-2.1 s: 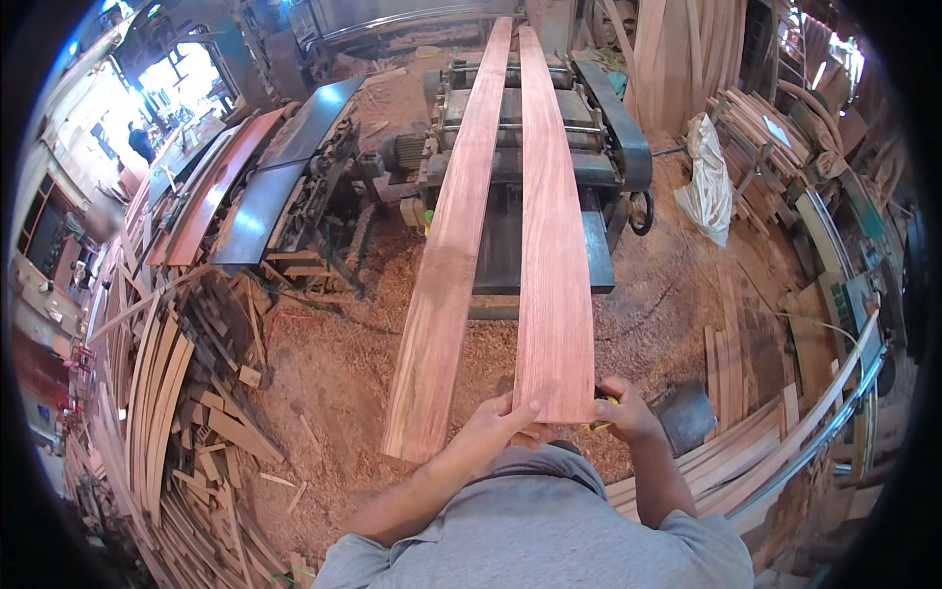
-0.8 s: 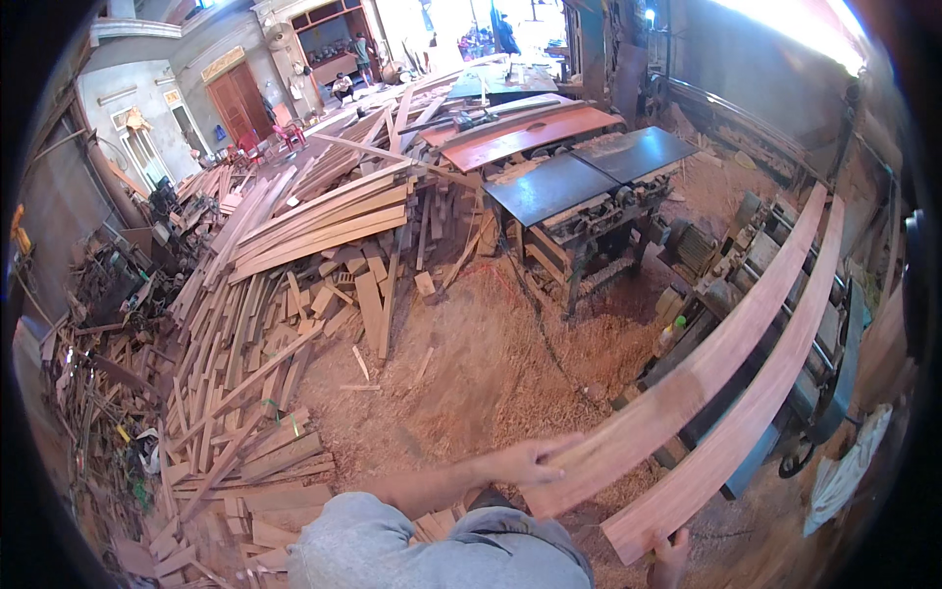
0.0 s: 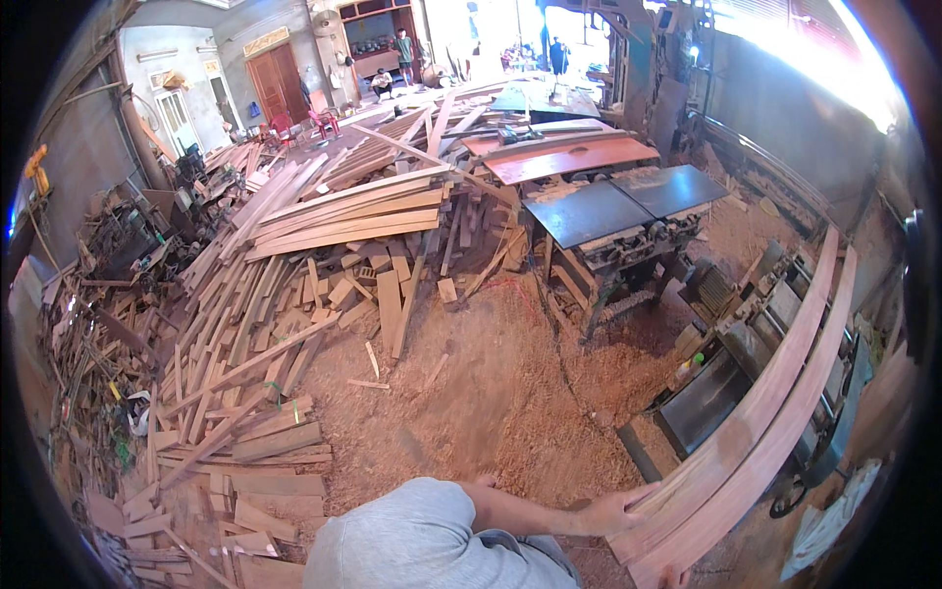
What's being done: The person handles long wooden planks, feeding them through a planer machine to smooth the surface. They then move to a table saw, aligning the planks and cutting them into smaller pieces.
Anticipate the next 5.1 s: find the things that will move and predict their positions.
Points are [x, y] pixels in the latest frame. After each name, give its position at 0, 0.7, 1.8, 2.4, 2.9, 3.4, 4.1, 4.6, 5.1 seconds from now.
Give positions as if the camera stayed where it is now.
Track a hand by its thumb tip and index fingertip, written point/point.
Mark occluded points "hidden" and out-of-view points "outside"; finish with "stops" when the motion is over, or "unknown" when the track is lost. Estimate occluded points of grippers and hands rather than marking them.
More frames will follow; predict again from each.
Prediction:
long wooden plank with dark patch: [760, 405] [771, 409] [781, 389] stops
long reddish wooden plank: [795, 420] [799, 418] [815, 397] stops
left hand: [643, 519]/[659, 481] [605, 450]/[612, 422] [401, 134]/[385, 95] [508, 219]/[504, 202] [492, 490]/[480, 489] [497, 504]/[495, 498] [496, 511]/[499, 494] stops
right hand: [672, 567]/[675, 563] [731, 528]/[746, 523] [691, 470]/[701, 467] [693, 475]/[704, 479] [695, 471]/[704, 479] [692, 473]/[705, 471] [691, 466]/[702, 469] [692, 467]/[704, 470] [691, 474]/[704, 470]

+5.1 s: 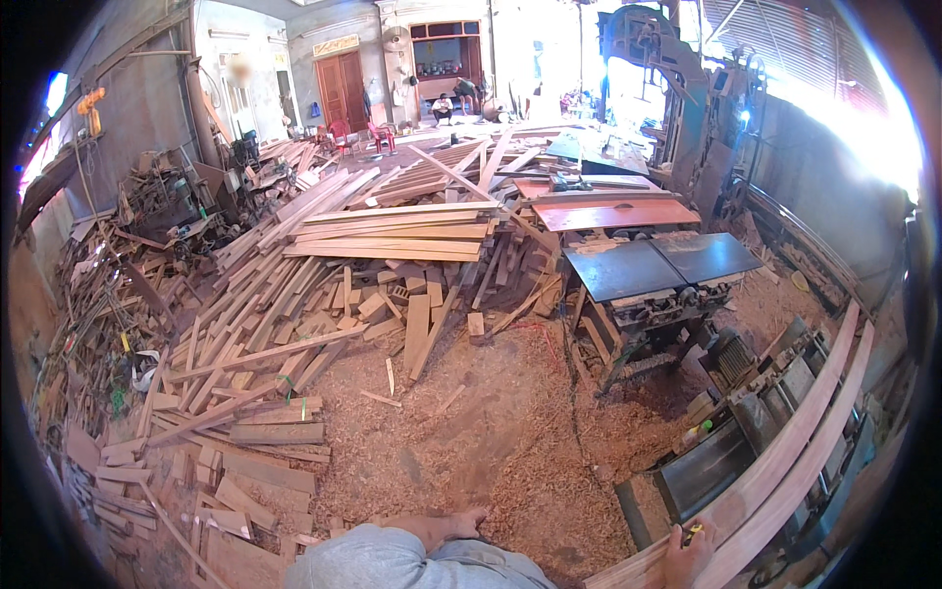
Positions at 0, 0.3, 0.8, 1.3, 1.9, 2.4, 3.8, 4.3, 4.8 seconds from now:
left hand: [478, 543]/[487, 525] [480, 546]/[488, 525] [476, 543]/[486, 525] [486, 535]/[494, 522] [572, 171]/[564, 144] [499, 524]/[498, 519] outside [490, 557]/[496, 544] [475, 547]/[478, 530]

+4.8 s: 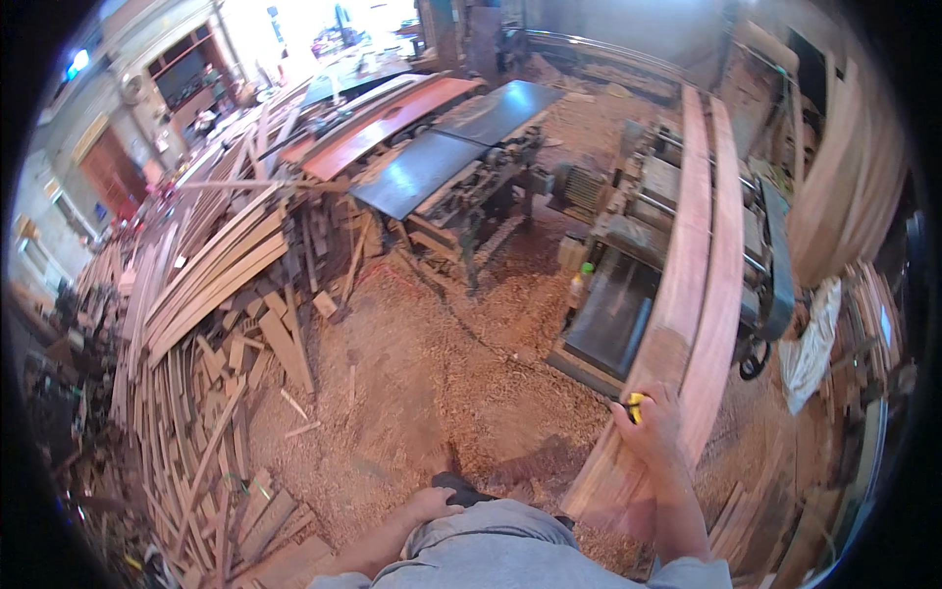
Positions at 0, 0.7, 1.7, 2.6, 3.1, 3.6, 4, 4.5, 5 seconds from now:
yellow tape measure: [634, 408] [468, 364] [288, 219] [302, 145] stops
left hand: [462, 512]/[453, 493] [374, 413]/[376, 416] [286, 212]/[286, 216] [374, 217]/[375, 219] [308, 290]/[314, 290] [310, 188]/[312, 192] [360, 52]/[356, 46] [378, 358]/[389, 366] [518, 536]/[562, 541]
right hand: [619, 409]/[634, 406] [459, 347]/[463, 354] [351, 247]/[364, 246] [331, 192]/[332, 176] [321, 197]/[330, 189] [326, 210]/[335, 206] [350, 449]/[354, 465] [311, 410]/[317, 424] [368, 499]/[372, 506]

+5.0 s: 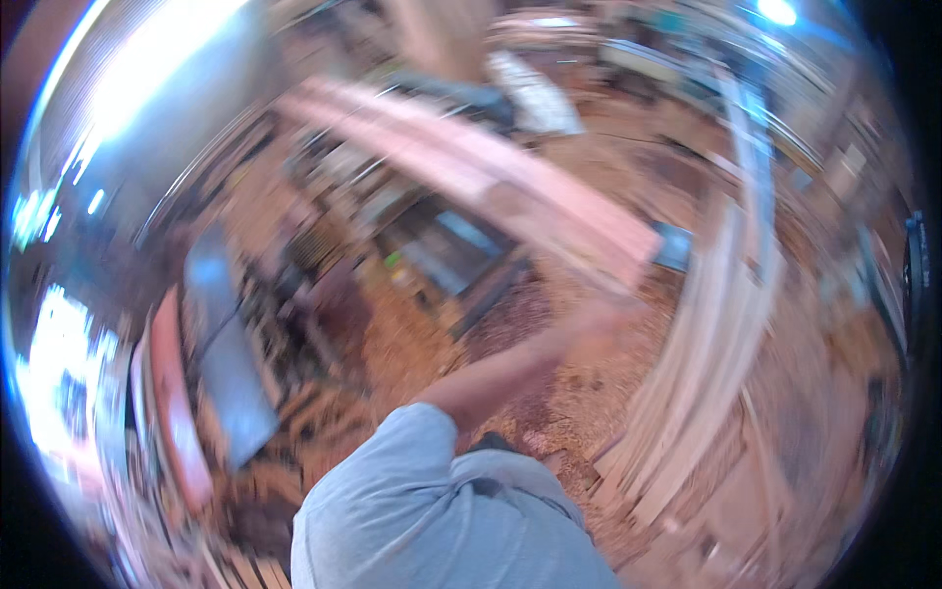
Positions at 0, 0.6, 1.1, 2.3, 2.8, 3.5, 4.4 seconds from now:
long wooden plank with dark patch: [464, 180] [464, 180] [464, 180] [464, 180] [464, 180] [464, 180] [450, 198]
long reddish wooden plank: [483, 150] [483, 150] [483, 150] [483, 150] [483, 150] [483, 150] [487, 172]
left hand: [639, 345]/[646, 309] [391, 474]/[395, 483] [360, 497]/[364, 501] [281, 488]/[282, 496] [329, 491]/[328, 493] [482, 427]/[487, 428] [586, 290]/[577, 293]
right hand: [576, 523]/[584, 521] [597, 426]/[599, 429] [400, 424]/[414, 420] [413, 529]/[428, 529] [419, 534]/[430, 537] [604, 552]/[609, 550] [606, 242]/[609, 243]

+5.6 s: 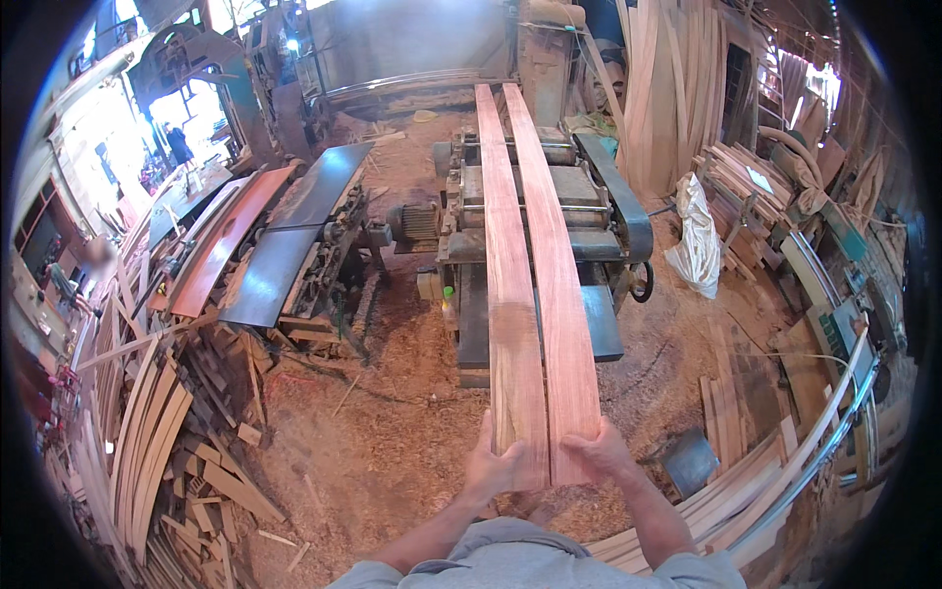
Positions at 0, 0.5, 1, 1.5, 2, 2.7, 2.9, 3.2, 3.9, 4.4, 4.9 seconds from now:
long wooden plank with dark patch: [509, 272] [496, 268] [496, 274] [495, 281] [495, 280] [494, 282] [494, 282] [494, 283] [490, 285] [503, 278] [491, 280]
long reddish wooden plank: [556, 272] [539, 269] [540, 276] [539, 282] [540, 281] [540, 281] [539, 280] [540, 281] [535, 282] [546, 281] [546, 281]
left hand: [521, 443]/[483, 413] [497, 442]/[464, 409] [488, 440]/[456, 406] [486, 439]/[457, 406] [485, 438]/[454, 405] [485, 440]/[454, 405] [486, 440]/[456, 405] [488, 440]/[457, 404] [485, 441]/[455, 405] [470, 434]/[454, 401] [456, 430]/[439, 402]
right hand: [565, 439]/[585, 424] [540, 438]/[562, 420] [535, 438]/[558, 425] [536, 435]/[553, 426] [538, 432]/[552, 425] [540, 432]/[552, 425] [540, 432]/[553, 425] [540, 432]/[553, 425] [538, 431]/[551, 425] [669, 482]/[683, 462] unknown

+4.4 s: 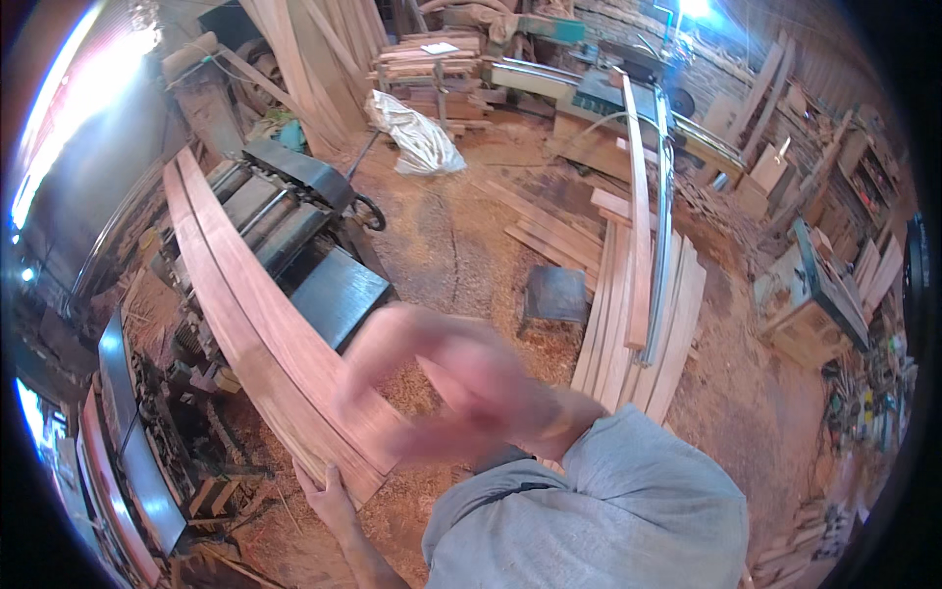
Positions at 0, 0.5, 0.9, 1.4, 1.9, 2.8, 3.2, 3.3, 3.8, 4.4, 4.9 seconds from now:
long wooden plank with dark patch: [235, 331] [231, 341] [235, 336] [244, 313] [251, 284] stops
long narrow wooden strip: [640, 199] [640, 199] [640, 199] [652, 215] [652, 183] [639, 180] stops
left hand: [331, 466]/[298, 453] [322, 472]/[294, 464] [318, 475]/[294, 467] [296, 452]/[262, 440] [351, 408]/[326, 381] [343, 380]/[321, 356] stops
right hand: [360, 418]/[363, 383] outside/[654, 588] [720, 451]/[686, 442] [606, 335]/[621, 329] [603, 338]/[612, 333] [632, 322]/[637, 330] stops

